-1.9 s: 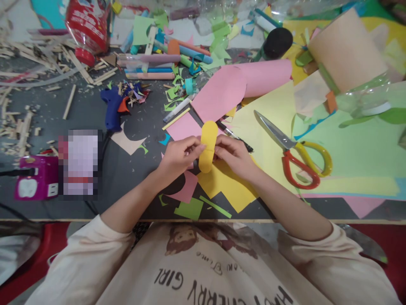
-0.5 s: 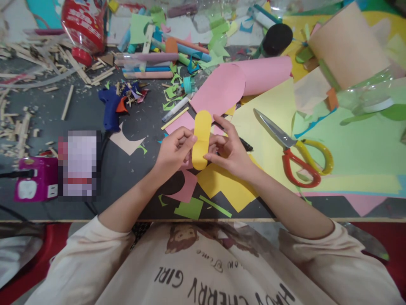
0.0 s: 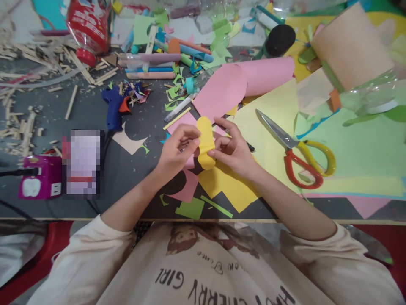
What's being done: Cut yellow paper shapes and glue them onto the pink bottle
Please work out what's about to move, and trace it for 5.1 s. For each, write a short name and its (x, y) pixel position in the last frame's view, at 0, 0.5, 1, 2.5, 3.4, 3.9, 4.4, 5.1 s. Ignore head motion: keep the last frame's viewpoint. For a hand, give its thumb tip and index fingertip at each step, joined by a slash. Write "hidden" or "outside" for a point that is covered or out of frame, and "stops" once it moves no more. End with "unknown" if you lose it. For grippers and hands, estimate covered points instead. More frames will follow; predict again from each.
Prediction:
yellow rounded paper cutout: (206, 143) (207, 144) (208, 151) (210, 148) (209, 149) (209, 156) (209, 147) (208, 146)
left hand: (200, 142)/(197, 138) (204, 147)/(204, 145) (207, 150)/(200, 141) (213, 153)/(207, 158) (210, 152)/(198, 162) (207, 152)/(191, 163) (204, 148)/(195, 159) (201, 146)/(195, 157)
right hand: (205, 152)/(210, 120) (208, 150)/(209, 137) (210, 145)/(214, 139) (219, 137)/(224, 147) (219, 137)/(224, 148) (216, 141)/(215, 147) (206, 148)/(217, 154) (207, 147)/(217, 153)

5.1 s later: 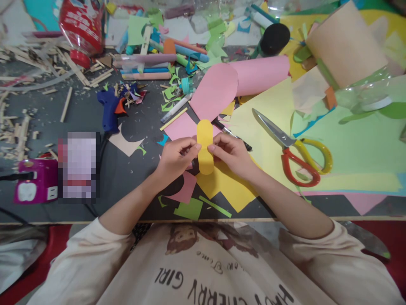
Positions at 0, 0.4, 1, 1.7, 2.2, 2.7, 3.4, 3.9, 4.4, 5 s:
left hand: (198, 146)/(192, 157) (200, 147)/(192, 157) (202, 150)/(195, 156) (202, 150)/(192, 156) (199, 146)/(192, 153) (197, 141)/(192, 150) (191, 137)/(199, 130) (203, 149)/(213, 145) (201, 145)/(199, 146) (204, 147)/(201, 151)
right hand: (204, 148)/(214, 154) (203, 148)/(214, 154) (201, 149)/(215, 155) (201, 151)/(211, 154) (202, 148)/(212, 151) (205, 145)/(212, 149) (205, 149)/(212, 151) (205, 146)/(211, 148) (204, 147)/(208, 151) (204, 149)/(206, 153)

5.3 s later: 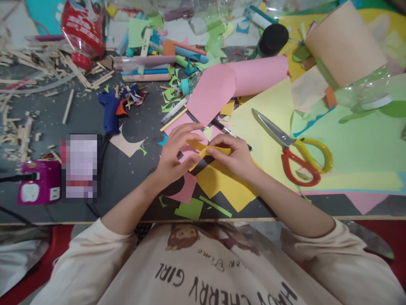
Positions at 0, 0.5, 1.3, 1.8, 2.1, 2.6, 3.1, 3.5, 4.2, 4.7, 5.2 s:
yellow rounded paper cutout: (203, 150) (207, 143) (205, 155) (204, 155) (204, 157) (203, 157) (203, 155) (205, 148) (206, 136) (215, 143) (219, 146)
left hand: (205, 156)/(206, 144) (200, 144)/(197, 148) (201, 151)/(198, 155) (207, 151)/(202, 154) (203, 154)/(200, 156) (201, 158)/(199, 159) (201, 158)/(200, 159) (201, 160)/(199, 164) (207, 162)/(218, 137) (212, 169)/(222, 134) (213, 171)/(220, 135)
right hand: (205, 150)/(207, 154) (205, 149)/(208, 141) (205, 150)/(209, 151) (204, 155)/(207, 157) (205, 156)/(206, 161) (205, 155)/(206, 163) (206, 152)/(207, 160) (214, 142)/(214, 150) (214, 137)/(218, 145) (213, 139)/(216, 143) (212, 143)/(215, 142)

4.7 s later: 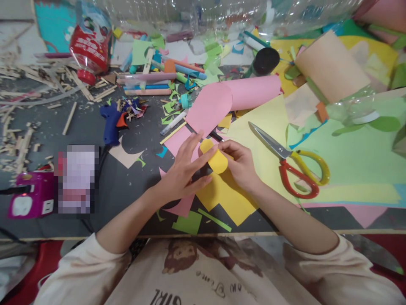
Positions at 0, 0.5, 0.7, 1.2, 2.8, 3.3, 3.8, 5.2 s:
yellow rounded paper cutout: (214, 156) (218, 159) (217, 158) (217, 160) (208, 151) stops
right hand: (212, 152)/(215, 155) (211, 156)/(214, 155) (210, 158)/(213, 155) (207, 163)/(212, 160) (211, 154)/(210, 161) (213, 156)/(210, 163) (212, 153)/(209, 158) (207, 158)/(200, 161)

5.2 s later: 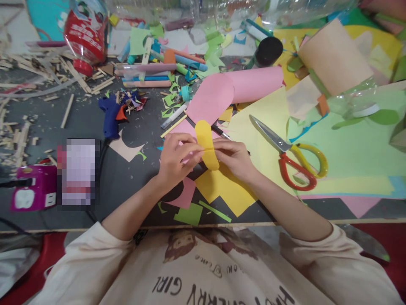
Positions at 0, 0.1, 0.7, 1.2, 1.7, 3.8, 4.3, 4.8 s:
yellow rounded paper cutout: (207, 146) (207, 146) (209, 151) (192, 147) (197, 154) (193, 151) stops
bottle wrapped in pink paper: (244, 86) (244, 86) (244, 86) (244, 86) (237, 74) hidden hidden (218, 123)
black marker pen: (223, 134) (223, 134) (223, 134) (223, 134) (223, 134) (231, 149) (278, 150) (267, 125)
left hand: (204, 151)/(203, 150) (203, 151)/(203, 151) (201, 153)/(204, 145) (167, 134)/(172, 120) (203, 155)/(208, 151) unknown
right hand: (208, 150)/(201, 154) (207, 150)/(201, 155) (207, 151)/(208, 153) (208, 155)/(193, 146) (235, 91)/(232, 61) (217, 134)/(196, 121) (244, 135)/(227, 136) (213, 143)/(240, 85)

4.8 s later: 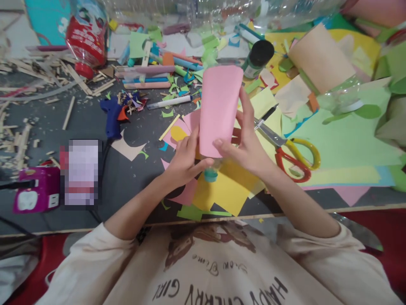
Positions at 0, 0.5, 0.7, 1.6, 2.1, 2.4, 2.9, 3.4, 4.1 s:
bottle wrapped in pink paper: (218, 120) (216, 135) (216, 134) (210, 133) (209, 123) (201, 108) (227, 97) stops
notched bright yellow paper sheet: (225, 186) (225, 186) (225, 186) (225, 186) (225, 186) (225, 186) (222, 167) (203, 139) (217, 124)
left hand: (211, 160)/(206, 124) (195, 144)/(198, 140) (196, 141)/(199, 133) (202, 148)/(207, 128) (208, 158)/(205, 120) (198, 142)/(187, 123) (200, 144)/(204, 131) (182, 125)/(177, 135) (190, 130)/(183, 126)
right hand: (213, 139)/(236, 85) (217, 140)/(227, 107) (217, 139)/(225, 107) (218, 138)/(218, 118) (222, 138)/(226, 113) (212, 143)/(216, 150) (213, 149)/(215, 153) (229, 131)/(213, 122) (257, 117)/(233, 121)

